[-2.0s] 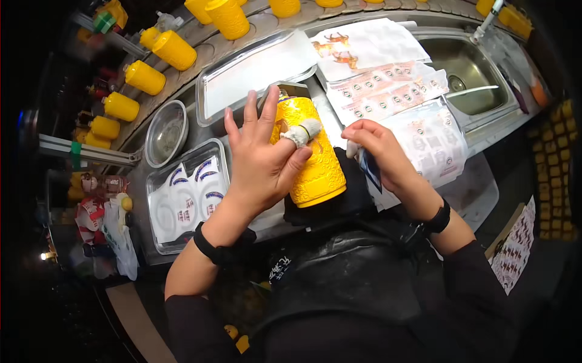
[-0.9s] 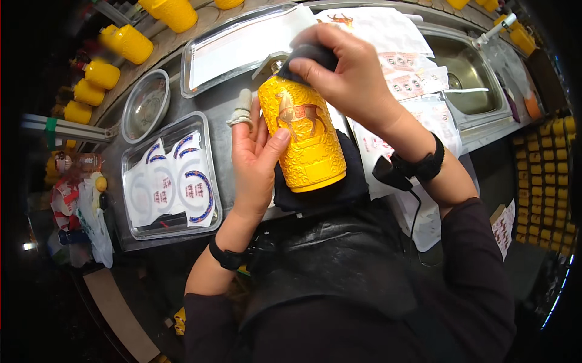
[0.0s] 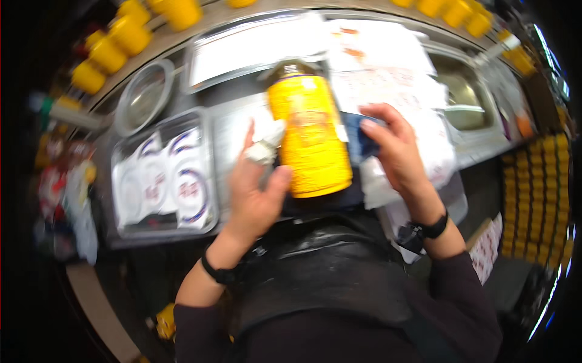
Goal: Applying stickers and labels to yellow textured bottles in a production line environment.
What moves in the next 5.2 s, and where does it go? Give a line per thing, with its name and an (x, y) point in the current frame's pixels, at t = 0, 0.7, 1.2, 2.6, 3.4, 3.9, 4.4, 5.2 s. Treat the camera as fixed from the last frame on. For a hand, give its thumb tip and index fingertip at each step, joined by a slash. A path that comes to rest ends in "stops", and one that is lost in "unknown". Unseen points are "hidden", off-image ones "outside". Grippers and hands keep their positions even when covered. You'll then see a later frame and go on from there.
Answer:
blue scraper card: (361, 136) (399, 171) (403, 168) (383, 177) (361, 188) (359, 190) (361, 179) (361, 188)
small calligraphy decal: hidden hidden hidden (314, 160) (324, 153) stops
left hand: (285, 167)/(278, 132) (159, 168)/(145, 152) (140, 161)/(131, 145) (305, 163)/(300, 116) (309, 153)/(281, 115) (319, 157)/(287, 117) (303, 156)/(283, 118) (316, 159)/(284, 120)
right hand: (366, 122)/(361, 115) (387, 131)/(381, 139) (394, 131)/(389, 138) (369, 135)/(366, 139) (338, 146)/(346, 127) (334, 150)/(348, 126) (349, 141)/(347, 127) (335, 150)/(347, 124)

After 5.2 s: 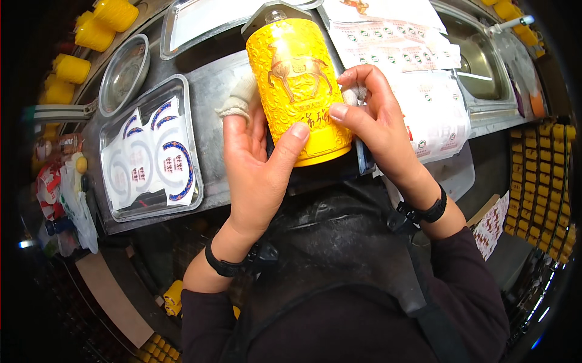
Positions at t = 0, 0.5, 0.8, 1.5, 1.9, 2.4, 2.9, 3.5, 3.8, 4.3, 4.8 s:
blue scraper card: (363, 157) (366, 150) (362, 154) (383, 98) (383, 121) (368, 141) (366, 149) (336, 142) (315, 140) (358, 125) (393, 111)
left hand: (303, 123)/(261, 80) (285, 121)/(252, 81) (294, 119)/(263, 80) (306, 108)/(270, 72) (303, 105)/(268, 73) (322, 146)/(304, 111) (324, 146)/(308, 122) (269, 168)/(264, 134) (266, 159)/(264, 127) (337, 161)/(290, 81) (308, 168)/(244, 86)
right hand: (328, 111)/(342, 80) (337, 105)/(345, 77) (332, 106)/(343, 79) (383, 85)/(383, 74) (371, 109)/(385, 84) (350, 100)/(354, 100) (341, 102)/(347, 100) (366, 159)/(347, 150) (345, 161)/(326, 156) (352, 115)/(361, 92) (390, 78)/(382, 82)

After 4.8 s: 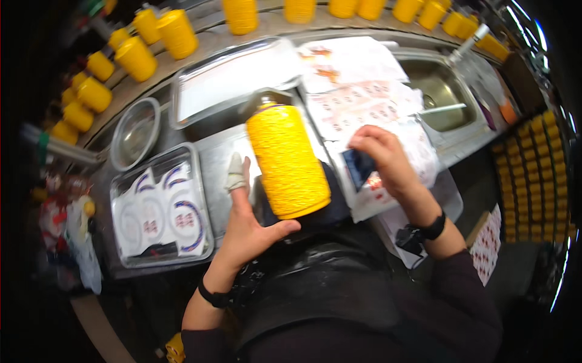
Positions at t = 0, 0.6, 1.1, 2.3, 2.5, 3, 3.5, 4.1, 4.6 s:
blue scraper card: (359, 167) (309, 67) (295, 62) (267, 1) outside (410, 35) (506, 100) (516, 145) (519, 187)
white backing sheet: (236, 80) (240, 76) (242, 78) (211, 37) (219, 21) (285, 50) (386, 84) (424, 141) (444, 177)
thin gold decal strip: hidden (239, 57) (237, 61) (173, 21) (177, 4) outside (339, 8) (320, 72) (438, 114)
left hand: (297, 221)/(244, 160) (202, 85)/(192, 85) (200, 86)/(191, 84) (160, 80)/(134, 68) (149, 67)/(137, 56) (158, 67)/(150, 49) (225, 24)/(209, 8) (294, 52)/(292, 46) (334, 91)/(323, 72)
right hand: (353, 141)/(349, 146) (297, 47)/(292, 42) (292, 45)/(292, 44) outside outside outside (491, 37)/(487, 31) (508, 104)/(505, 95) (518, 147)/(515, 144)

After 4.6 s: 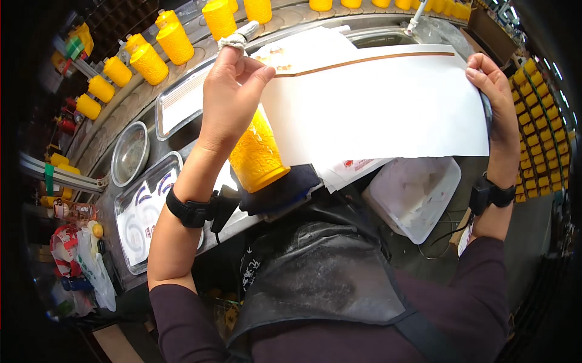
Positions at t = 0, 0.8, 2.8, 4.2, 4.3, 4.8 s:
blue scraper card: (487, 111) (498, 135) hidden hidden hidden hidden
white backing sheet: (377, 107) (386, 133) hidden hidden hidden hidden
thin gold decal strip: (364, 60) (374, 90) (176, 207) (181, 215) (183, 217) (260, 219)
left hand: (268, 69)/(257, 58) (276, 103)/(265, 78) (119, 196)/(96, 151) (160, 208)/(133, 165) (160, 208)/(132, 166) (248, 217)/(194, 134)
right hand: (470, 70)/(467, 69) (479, 91)/(477, 88) (506, 109)/(490, 101) (394, 53)/(350, 30) (403, 56)/(361, 32) (288, 225)/(245, 203)

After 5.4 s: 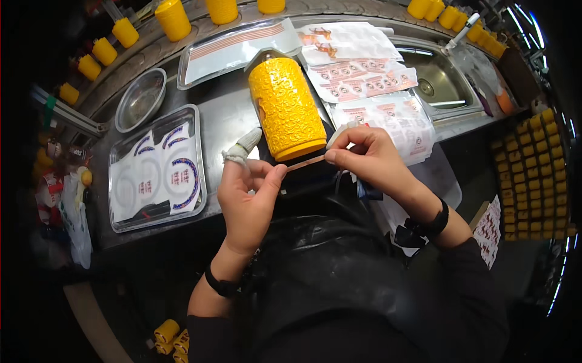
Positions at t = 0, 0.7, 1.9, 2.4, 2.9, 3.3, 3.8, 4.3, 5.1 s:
blue scraper card: (367, 189) (367, 177) (359, 181) (358, 178) (361, 176) (360, 178) (374, 178) (366, 176) (368, 174)
thin gold decal strip: (306, 162) (312, 150) (311, 151) (315, 148) (309, 150) (309, 150) (309, 150) (319, 146) (336, 140)
left hand: (282, 170)/(258, 137) (290, 155)/(259, 115) (295, 153)/(263, 117) (297, 179)/(288, 156) (283, 182)/(280, 162) (313, 159)/(312, 152) (282, 164)/(274, 151) (308, 156)/(306, 151) (307, 154)/(303, 148)
right hand: (331, 155)/(334, 158) (336, 139)/(338, 146) (323, 144)/(333, 148) (323, 144)/(332, 145) (330, 141)/(334, 145) (332, 143)/(332, 146) (338, 143)/(340, 146) (333, 143)/(335, 147) (334, 141)/(334, 144)

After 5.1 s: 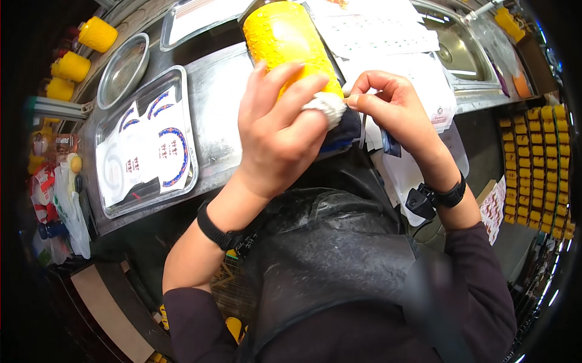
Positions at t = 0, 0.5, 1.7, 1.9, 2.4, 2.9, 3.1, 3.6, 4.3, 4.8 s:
blue scraper card: (390, 142) (395, 151) (389, 147) (380, 149) (380, 145) (382, 146) (371, 151) (379, 148) (359, 156) (367, 162)
small calligraphy decal: hidden hidden hidden hidden hidden hidden (297, 76) (290, 79) (280, 82) hidden
thin gold decal strip: (355, 98) (322, 109) (319, 110) (319, 110) (316, 110) (313, 111) (312, 111) (311, 112) (311, 113) (322, 109)
left hand: (317, 113)/(314, 107) (294, 121)/(284, 103) (317, 115)/(314, 110) (305, 116)/(292, 104) (321, 114)/(313, 109) (321, 113)/(321, 106) (302, 116)/(289, 101) (314, 114)/(312, 109) (288, 127)/(287, 114) (320, 109)/(312, 74)
right hand: (351, 99)/(351, 102) (352, 104)/(356, 106) (349, 101)/(349, 105) (341, 103)/(345, 106) (342, 102)/(344, 105) (344, 99)/(348, 103) (333, 101)/(338, 104) (340, 101)/(344, 104) (320, 111)/(338, 98) (343, 113)/(342, 94)

